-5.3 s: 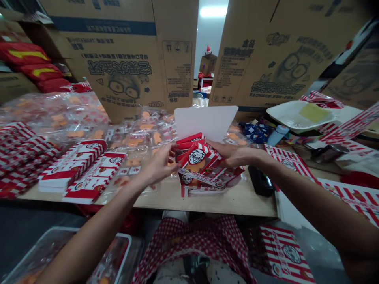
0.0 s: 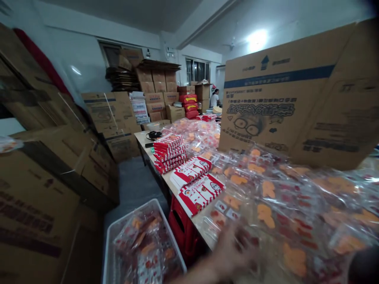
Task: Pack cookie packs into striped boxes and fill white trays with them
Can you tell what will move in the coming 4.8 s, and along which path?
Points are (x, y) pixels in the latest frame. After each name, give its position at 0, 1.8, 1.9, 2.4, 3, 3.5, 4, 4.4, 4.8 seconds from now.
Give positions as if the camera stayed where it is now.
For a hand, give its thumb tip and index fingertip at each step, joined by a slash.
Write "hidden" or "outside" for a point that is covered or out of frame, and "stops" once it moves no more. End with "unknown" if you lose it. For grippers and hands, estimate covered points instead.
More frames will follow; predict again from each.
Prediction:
left hand: (255, 234)/(246, 213) outside outside outside outside outside outside outside unknown

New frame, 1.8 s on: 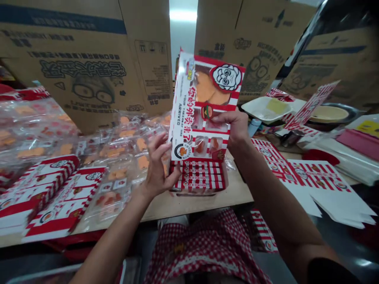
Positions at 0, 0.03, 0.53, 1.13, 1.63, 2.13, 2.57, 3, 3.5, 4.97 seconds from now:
red-and-white striped box with lid: (200, 177) (200, 177) (198, 170) (199, 169) (199, 169) (198, 169) (198, 169) hidden hidden (203, 178)
bunch of striped cookie packs: (207, 109) (206, 112) (191, 126) (190, 142) (190, 147) (195, 145) (196, 142) (196, 143) (194, 152) hidden
striped cookie pack: hidden hidden hidden hidden (230, 120) (241, 160) (240, 160) (240, 160) (240, 160) (250, 157)
left hand: (180, 165)/(165, 143) (176, 160)/(163, 140) (175, 162)/(178, 150) (187, 154)/(177, 133) (176, 156)/(169, 135) (198, 149)/(199, 139) (187, 142)/(182, 133) unknown

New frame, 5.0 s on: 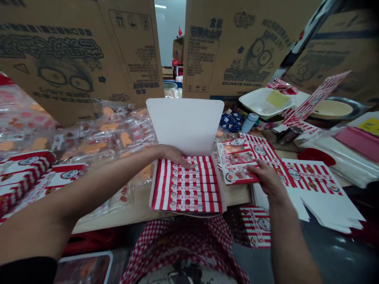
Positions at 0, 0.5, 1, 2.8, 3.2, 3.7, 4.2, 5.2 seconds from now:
red-and-white striped box with lid: (187, 181) (186, 189) (189, 193) (190, 191) (194, 194) (191, 194) (190, 193) (195, 191)
striped cookie pack: (238, 162) (197, 130) (181, 145) (157, 160) (162, 160) (168, 159) (183, 155) (190, 157)
left hand: (192, 169)/(189, 171) (191, 172)/(191, 165) (182, 179)/(177, 168) (156, 156)/(168, 159) (161, 175)/(170, 162) (152, 157)/(168, 156) (166, 153)/(169, 157) (176, 156)/(175, 156)
right hand: (246, 166)/(245, 160) (237, 158)/(246, 137) (212, 151)/(209, 146) (186, 159)/(167, 150) (183, 160)/(162, 154) (184, 180)/(169, 158) (224, 167)/(210, 149) (223, 172)/(210, 157)

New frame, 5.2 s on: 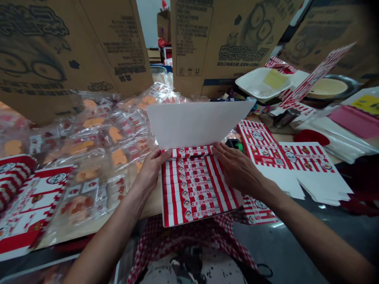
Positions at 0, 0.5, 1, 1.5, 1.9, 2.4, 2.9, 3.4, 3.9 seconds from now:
red-and-white striped box with lid: (197, 185) (195, 182) (196, 186) (186, 156) (186, 158) stops
left hand: (173, 151)/(172, 151) (175, 158)/(172, 155) (164, 180)/(163, 163) (170, 150)/(166, 138) (164, 148)/(156, 130) (173, 155)/(174, 149) (183, 181)/(184, 155) (177, 183)/(180, 165) (170, 184)/(182, 170)
right hand: (225, 163)/(210, 148) (218, 167)/(206, 156) (233, 166)/(228, 148) (204, 144)/(203, 134) (206, 140)/(205, 121) (200, 144)/(196, 137) (197, 185)/(194, 161) (205, 176)/(195, 161) (211, 181)/(197, 168)

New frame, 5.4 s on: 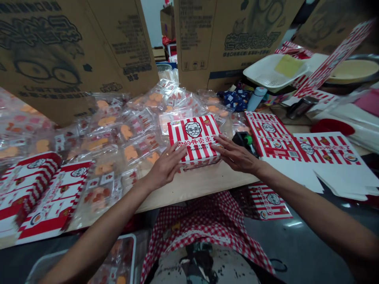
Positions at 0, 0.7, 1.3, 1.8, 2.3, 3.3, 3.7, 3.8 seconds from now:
left hand: (179, 164)/(186, 148) (197, 162)/(207, 151) (203, 158)/(212, 149) (204, 157)/(204, 156) (197, 160)/(200, 160) (198, 160)/(203, 158) stops
right hand: (224, 156)/(212, 147) (222, 157)/(209, 147) (255, 151)/(255, 152) (255, 154)/(256, 155) (234, 165)/(231, 164) (204, 159)/(210, 143) stops

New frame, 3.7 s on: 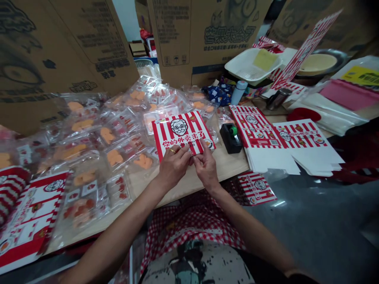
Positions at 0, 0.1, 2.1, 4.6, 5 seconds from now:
red-and-white striped box with lid: (182, 137) (183, 137) (313, 233) hidden hidden
flat red-and-white striped sleeve: (31, 217) (31, 217) hidden outside (142, 177)
left hand: (190, 158)/(190, 157) (189, 158)/(191, 157) (290, 226)/(292, 204) (1, 211)/(11, 194) (116, 187)/(126, 175)
right hand: (193, 158)/(199, 139) (193, 158)/(198, 140) (342, 259)/(339, 251) (177, 169)/(164, 155) (168, 163)/(165, 160)

